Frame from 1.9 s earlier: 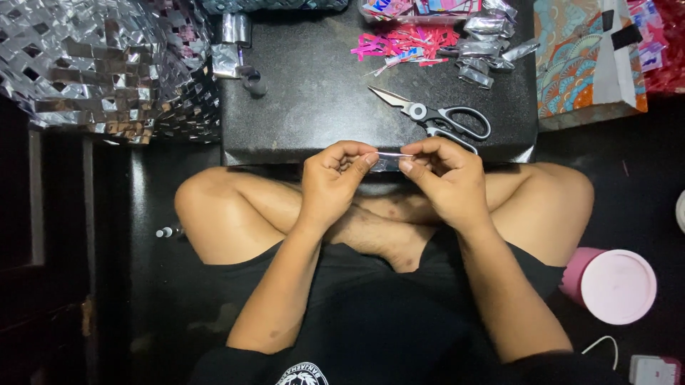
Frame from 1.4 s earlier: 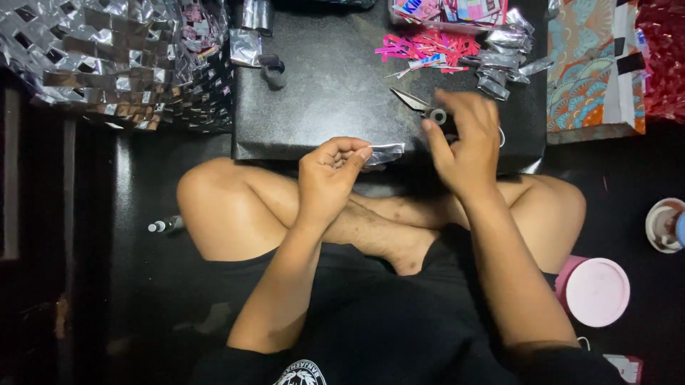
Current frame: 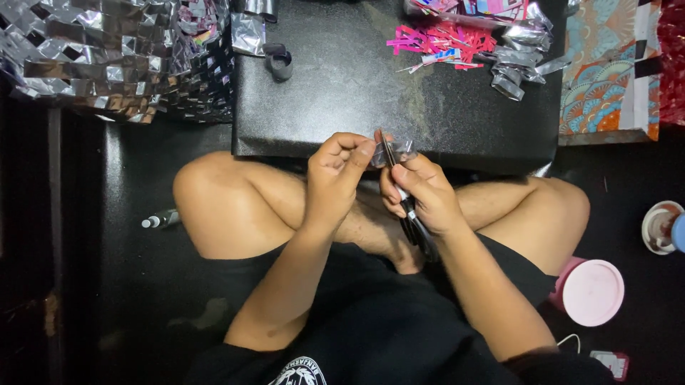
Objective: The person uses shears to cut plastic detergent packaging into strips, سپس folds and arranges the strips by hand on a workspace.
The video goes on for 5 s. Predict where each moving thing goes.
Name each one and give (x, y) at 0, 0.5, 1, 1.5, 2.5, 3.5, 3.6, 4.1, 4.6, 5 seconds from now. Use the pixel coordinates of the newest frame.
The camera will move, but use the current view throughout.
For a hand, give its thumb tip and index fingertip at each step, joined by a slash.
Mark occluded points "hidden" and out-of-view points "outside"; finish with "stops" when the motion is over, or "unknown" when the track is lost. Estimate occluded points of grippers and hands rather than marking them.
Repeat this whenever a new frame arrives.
grey-handled shears: (405, 198) (446, 167) (449, 173) (448, 177) (443, 176) (445, 175) (445, 175) (447, 177) (470, 179) (501, 181)
silver foil packaging strip: (393, 153) (404, 150) (404, 160) (400, 161) (399, 158) (396, 161) (397, 160) (398, 163) (421, 167) (452, 169)
left hand: (372, 145)/(374, 143) (389, 157)/(386, 147) (388, 159)/(397, 149) (393, 161)/(397, 150) (394, 164)/(395, 149) (385, 155)/(393, 148) (385, 156)/(394, 148) (393, 155)/(398, 153) (416, 168)/(416, 155) (438, 167)/(436, 156)
right hand: (398, 166)/(378, 155) (421, 137)/(423, 131) (408, 153)/(416, 149) (408, 158)/(415, 155) (417, 151)/(412, 153) (406, 157)/(413, 153) (406, 157)/(412, 153) (408, 159)/(413, 157) (431, 162)/(435, 160) (466, 160)/(467, 159)

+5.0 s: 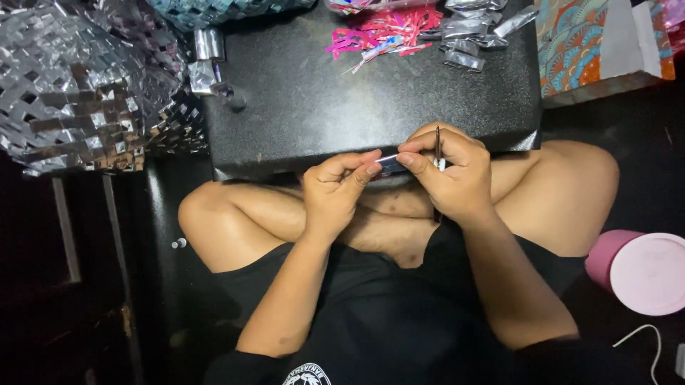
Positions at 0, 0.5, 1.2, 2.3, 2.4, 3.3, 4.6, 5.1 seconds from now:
grey-handled shears: (440, 169) (454, 162) (409, 186) (424, 162) (420, 169) (452, 163) (451, 182) (415, 192)
silver foil packaging strip: (391, 164) (397, 153) (369, 141) (359, 132) (365, 135) (363, 149) (370, 154) (365, 155)
left hand: (378, 165)/(376, 153) (387, 153)/(388, 139) (351, 141)/(353, 133) (360, 149)/(352, 144) (363, 150)/(359, 136) (361, 157)/(349, 132) (352, 156)/(353, 151) (350, 153)/(353, 152)
right hand: (400, 154)/(403, 152) (407, 144)/(412, 142) (374, 155)/(359, 128) (369, 142)/(375, 147) (353, 157)/(360, 157) (378, 148)/(386, 141) (384, 147)/(400, 116) (372, 163)/(358, 137)

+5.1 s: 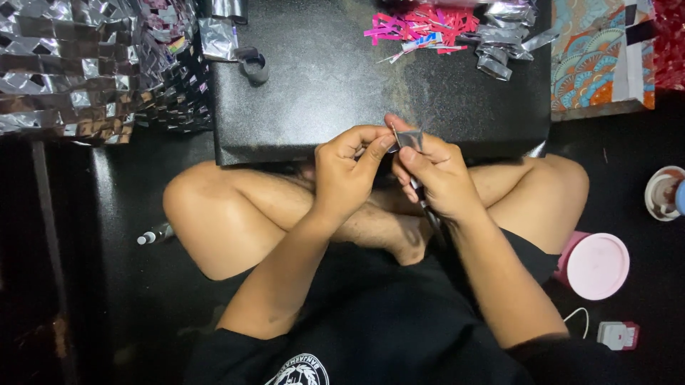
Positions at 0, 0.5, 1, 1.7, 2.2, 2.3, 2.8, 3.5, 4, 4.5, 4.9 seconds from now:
grey-handled shears: (415, 185) (461, 175) (424, 173) (440, 189) (500, 135) (487, 127) (504, 127) stops
silver foil packaging strip: (405, 141) (399, 139) (380, 142) (413, 146) (415, 144) (409, 140) (427, 146) (433, 97) (424, 76) (418, 105) (427, 112)
left hand: (392, 138)/(396, 136) (381, 134)/(385, 133) (406, 140)/(399, 132) (400, 158)/(406, 151) (408, 162)/(410, 131) (403, 161)/(402, 134) (412, 140)/(412, 145) (431, 118)/(438, 79) (428, 106)/(423, 61) (424, 107)/(422, 83) (431, 115)/(428, 96)
right hand: (407, 150)/(394, 121) (431, 151)/(439, 114) (408, 136)/(407, 136) (424, 164)/(404, 140) (472, 107)/(470, 69) (446, 115)/(441, 90) (439, 148)/(443, 115) (449, 103)/(454, 81) (439, 96)/(446, 73) (431, 105)/(430, 91) (432, 113)/(433, 93)

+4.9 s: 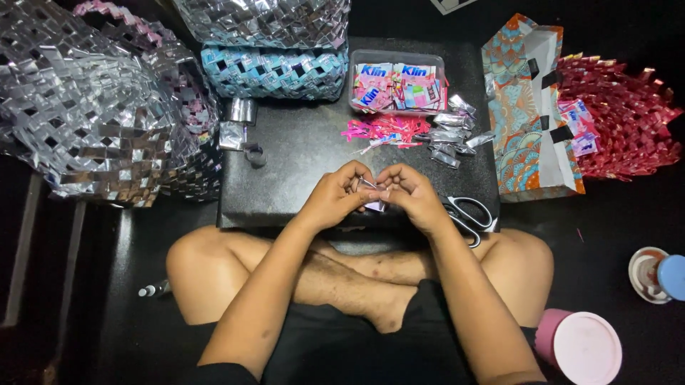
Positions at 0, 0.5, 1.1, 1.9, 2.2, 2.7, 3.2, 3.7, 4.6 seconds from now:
silver foil packaging strip: (374, 195) (371, 196) (367, 198) (368, 210) (372, 208) (374, 203) (372, 191) (374, 178) (380, 190)
left hand: (374, 196)/(370, 183) (375, 199)/(363, 185) (374, 197)/(368, 186) (373, 198)/(363, 213) (357, 212)/(364, 212) (355, 218)/(366, 212) (368, 211)/(371, 205) (363, 185)/(367, 168) (376, 201)/(372, 181)
right hand: (380, 195)/(380, 181) (383, 198)/(377, 187) (379, 202)/(380, 191) (385, 209)/(384, 213) (391, 216)/(387, 212) (376, 211)/(385, 201) (385, 184)/(381, 174) (391, 186)/(391, 183) (395, 192)/(395, 187)

